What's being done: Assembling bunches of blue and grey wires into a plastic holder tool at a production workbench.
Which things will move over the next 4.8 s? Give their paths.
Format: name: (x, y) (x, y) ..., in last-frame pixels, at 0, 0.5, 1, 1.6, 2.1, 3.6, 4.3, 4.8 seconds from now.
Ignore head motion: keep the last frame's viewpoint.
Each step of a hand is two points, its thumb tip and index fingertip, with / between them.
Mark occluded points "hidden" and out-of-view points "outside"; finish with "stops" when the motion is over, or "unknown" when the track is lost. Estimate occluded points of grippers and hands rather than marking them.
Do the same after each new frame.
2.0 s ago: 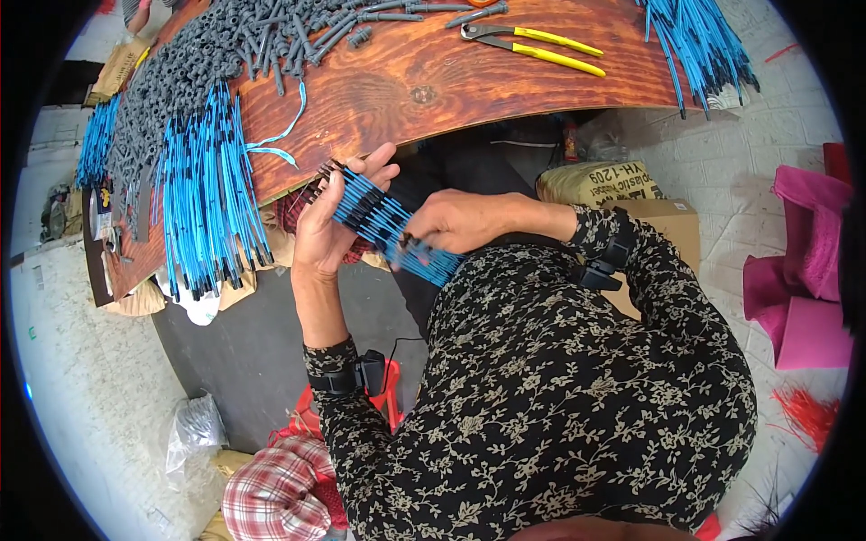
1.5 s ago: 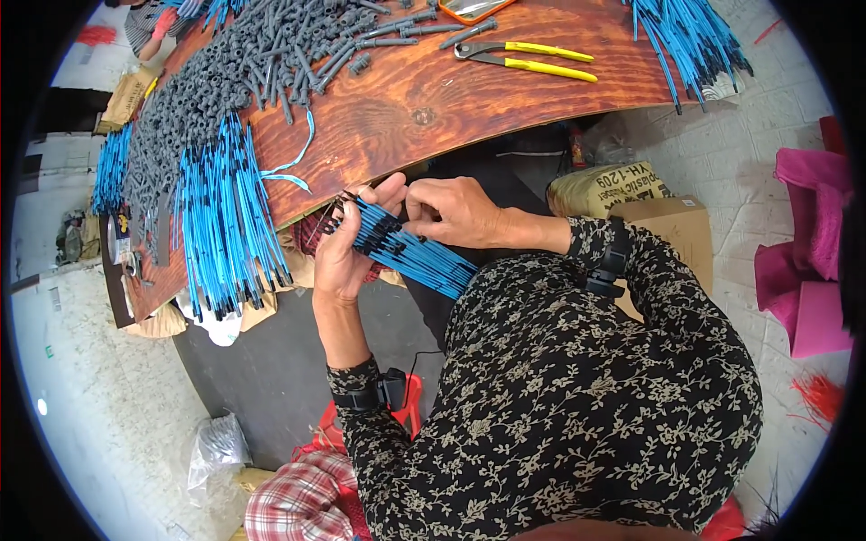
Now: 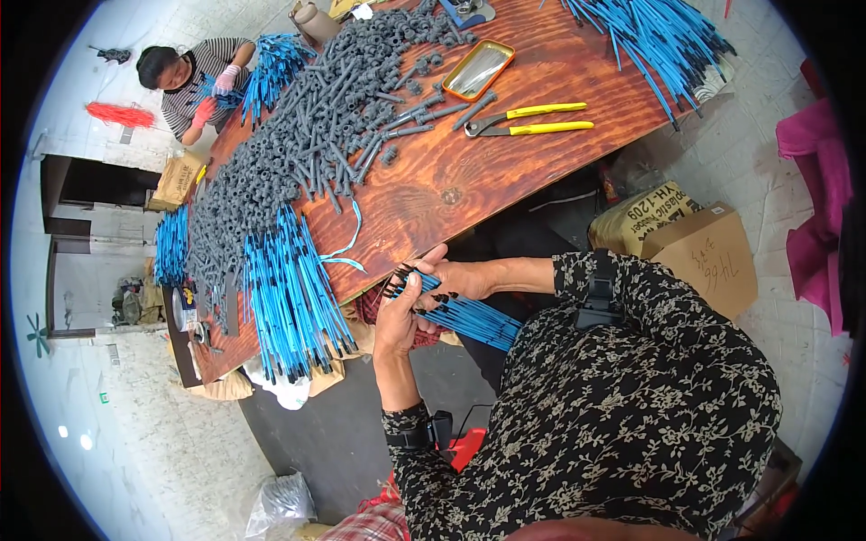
bundle of blue wires with black tips: (453, 310) (454, 305) (459, 301) (468, 298) (457, 297) (453, 303) stops
round grey plastic holder: (388, 157) (388, 157) (388, 157) (384, 161) (374, 263) (378, 280) stops
left hand: (416, 273)/(427, 271) (417, 268)/(432, 258) (366, 293)/(358, 251) (380, 174)/(367, 158) (374, 274)/(365, 249) (381, 292)/(377, 266) (382, 288)/(379, 264) (383, 296)/(377, 269)
right hand: (418, 303)/(431, 302) (417, 299)/(423, 303) (425, 295)/(422, 306) (438, 291)/(434, 304) (430, 287)/(429, 298) (423, 294)/(422, 304) stops

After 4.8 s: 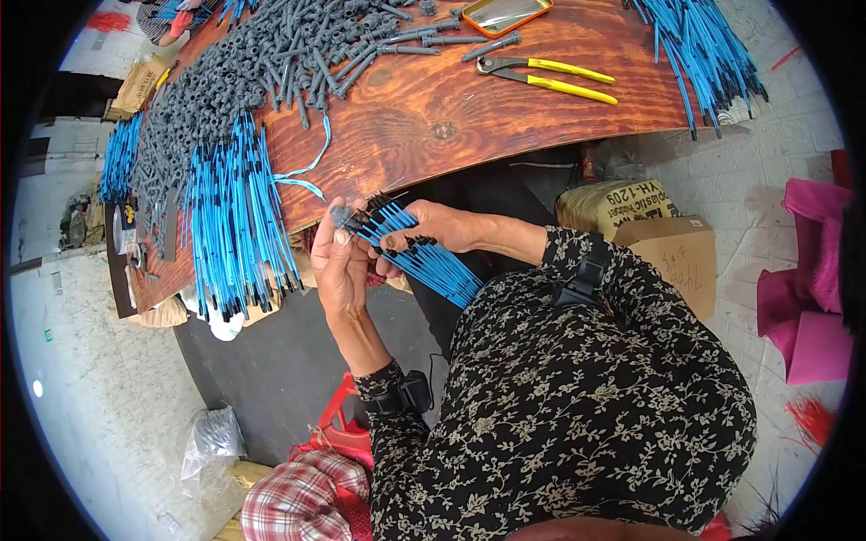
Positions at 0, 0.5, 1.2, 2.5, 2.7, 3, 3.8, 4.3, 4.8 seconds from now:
bundle of blue wires with black tips: (421, 253) (419, 253) (418, 254) (413, 266) (415, 270) stops
round grey plastic holder: (342, 216) (339, 216) (334, 219) (331, 239) (329, 245) (328, 255) stops
left hand: (343, 232)/(339, 198) (354, 234)/(335, 200) (349, 230)/(332, 204) (348, 248)/(323, 219) (343, 256)/(320, 225) (341, 266)/(324, 233) (348, 261)/(331, 225) (348, 257)/(330, 222) (350, 262)/(336, 227)
right hand: (388, 242)/(380, 253) (383, 242)/(377, 251) (380, 243)/(389, 254) (373, 261)/(377, 276) (373, 267)/(379, 282) (372, 277)/(373, 290) (376, 285)/(387, 283) stops

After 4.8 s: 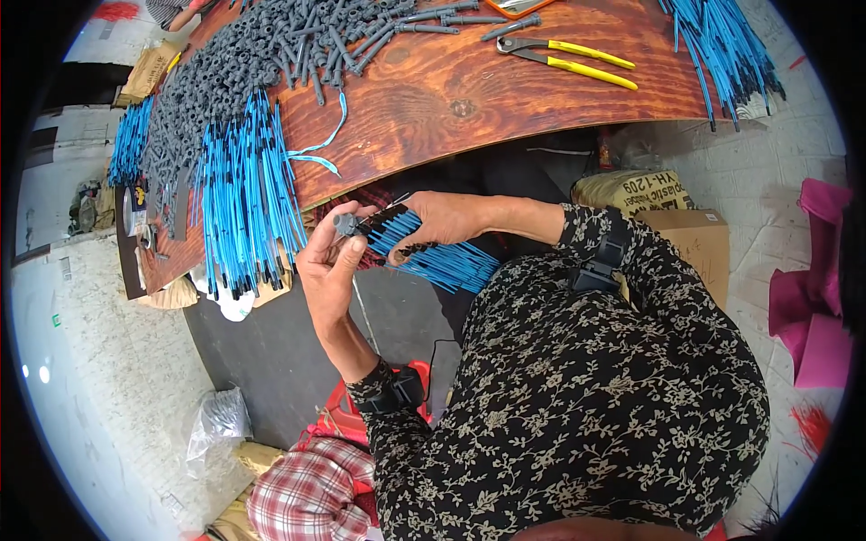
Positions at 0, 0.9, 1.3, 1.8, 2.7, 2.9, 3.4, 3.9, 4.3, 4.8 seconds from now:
round grey plastic holder: (346, 225) (353, 225) (354, 218) (352, 215) (354, 218) (355, 212) (362, 212) (367, 209) (369, 211) (362, 218)
left hand: (365, 238)/(350, 203) (365, 240)/(356, 204) (369, 232)/(359, 196) (367, 231)/(355, 199) (367, 235)/(356, 203) (367, 228)/(357, 196) (372, 230)/(360, 198) stops
right hand: (395, 262)/(396, 258) (390, 257)/(401, 264) (389, 252)/(397, 249) (386, 247)/(398, 235) (385, 249)/(403, 239) (384, 248)/(402, 232) (396, 253)/(405, 235) (402, 248)/(399, 239) (400, 246)/(408, 238) (398, 250)/(406, 241)

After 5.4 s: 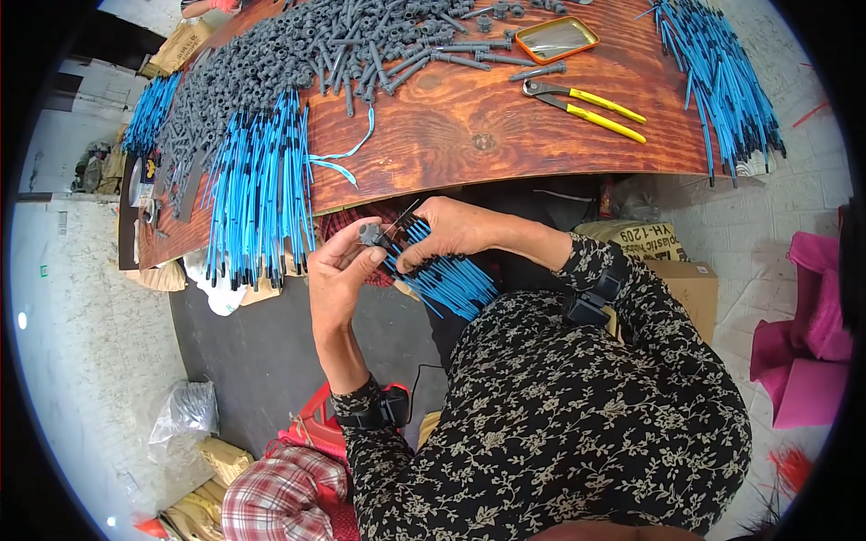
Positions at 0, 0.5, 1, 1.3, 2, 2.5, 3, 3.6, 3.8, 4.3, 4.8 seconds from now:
bundle of blue wires with black tips: (434, 269) (432, 271) (432, 275) (435, 276) (411, 282) (420, 277) (426, 276) (425, 277) (428, 278) (428, 280) (431, 270)
round grey plastic holder: (371, 235) (366, 230) (370, 241) (374, 242) (350, 252) (357, 256) (359, 242) (349, 235) (354, 233) (350, 236) (358, 232)
left hand: (383, 254)/(375, 220) (379, 247)/(371, 217) (382, 259)/(378, 226) (384, 261)/(380, 227) (364, 274)/(358, 232) (369, 287)/(370, 245) (368, 260)/(349, 196) (357, 256)/(342, 219) (366, 250)/(351, 216) (362, 247)/(351, 217) (364, 245)/(359, 213)
right hand: (405, 272)/(409, 261) (399, 252)/(415, 252) (401, 257)/(418, 254) (406, 258)/(428, 256) (384, 271)/(406, 259) (390, 279)/(406, 262) (392, 269)/(413, 254) (379, 261)/(397, 249) (384, 256)/(394, 244) (384, 265)/(399, 249) (388, 258)/(403, 241)

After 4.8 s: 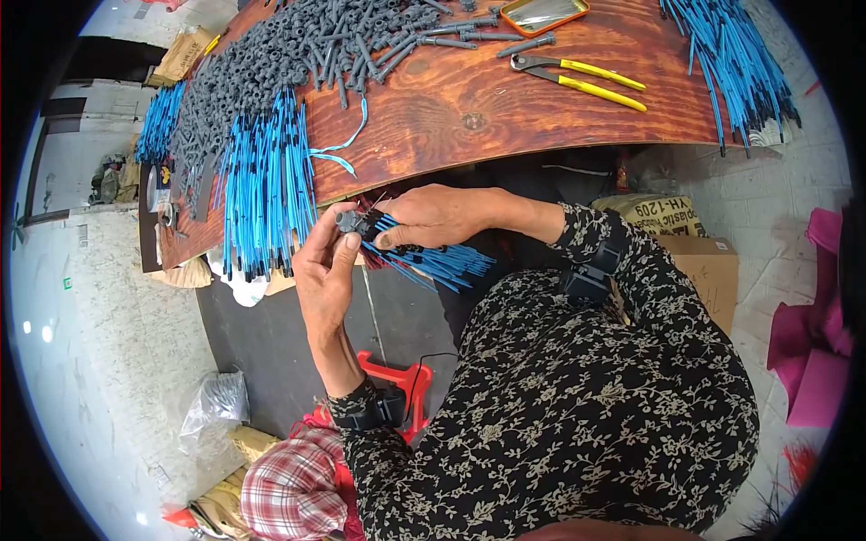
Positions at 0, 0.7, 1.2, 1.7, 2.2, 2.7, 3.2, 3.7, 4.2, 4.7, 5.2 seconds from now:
bundle of blue wires with black tips: (426, 253) (424, 254) (426, 260) (426, 261) (428, 261) (424, 252) (421, 254) (417, 250) (407, 245) stops
round grey plastic holder: (350, 222) (350, 218) (351, 225) (349, 228) (357, 227) (351, 214) (350, 213) (345, 205) (340, 200) stops
left hand: (357, 233)/(350, 203) (358, 231)/(350, 201) (357, 238)/(354, 208) (359, 241)/(350, 214) (368, 240)/(361, 209) (361, 226)/(355, 197) (353, 225)/(350, 198) (351, 218)/(349, 192) (350, 213)/(346, 189) (341, 208)/(340, 185) (342, 211)/(337, 187)
right hand: (381, 244)/(400, 227) (384, 235)/(412, 231) (379, 239)/(408, 236) (380, 240)/(407, 234) (383, 252)/(416, 234) (381, 241)/(402, 227) (382, 240)/(401, 220) (383, 232)/(404, 224) (384, 212)/(389, 208) (383, 247)/(371, 172) (386, 248)/(351, 204)

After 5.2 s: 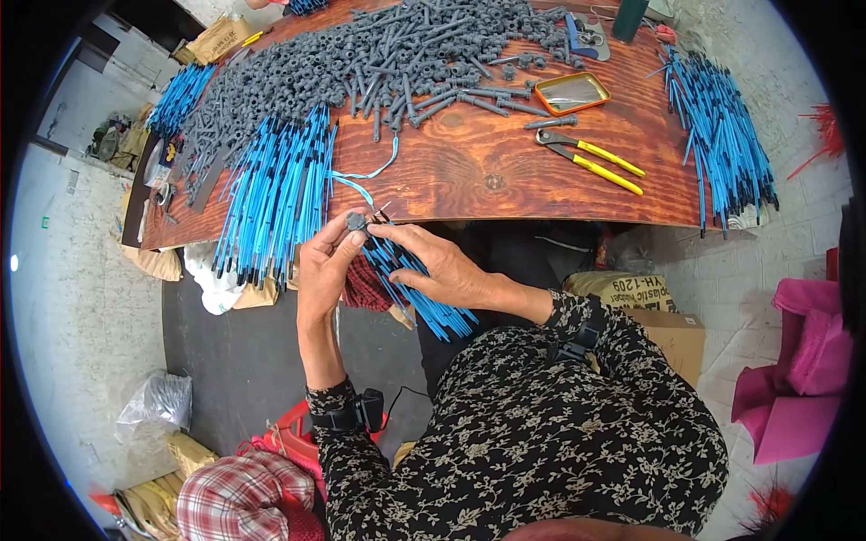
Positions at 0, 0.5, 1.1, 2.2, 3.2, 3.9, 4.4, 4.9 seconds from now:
bundle of blue wires with black tips: (417, 283) (416, 280) (420, 286) (414, 294) (408, 306) (413, 300) (410, 302) (407, 291)
round grey plastic holder: (356, 222) (357, 221) (359, 235) (354, 248) (344, 272) (362, 247) (366, 243) (365, 237)
left hand: (362, 235)/(359, 212) (364, 236)/(363, 211) (370, 249)/(367, 221) (362, 264)/(359, 234) (353, 292)/(350, 258) (368, 256)/(359, 227) (365, 252)/(370, 223) (357, 247)/(366, 218)
right hand: (396, 281)/(374, 230) (396, 271)/(372, 234) (401, 274)/(376, 240) (392, 273)/(404, 265) (384, 286)/(399, 282) (391, 271)/(411, 267) (390, 280)/(413, 269) (386, 274)/(410, 260)

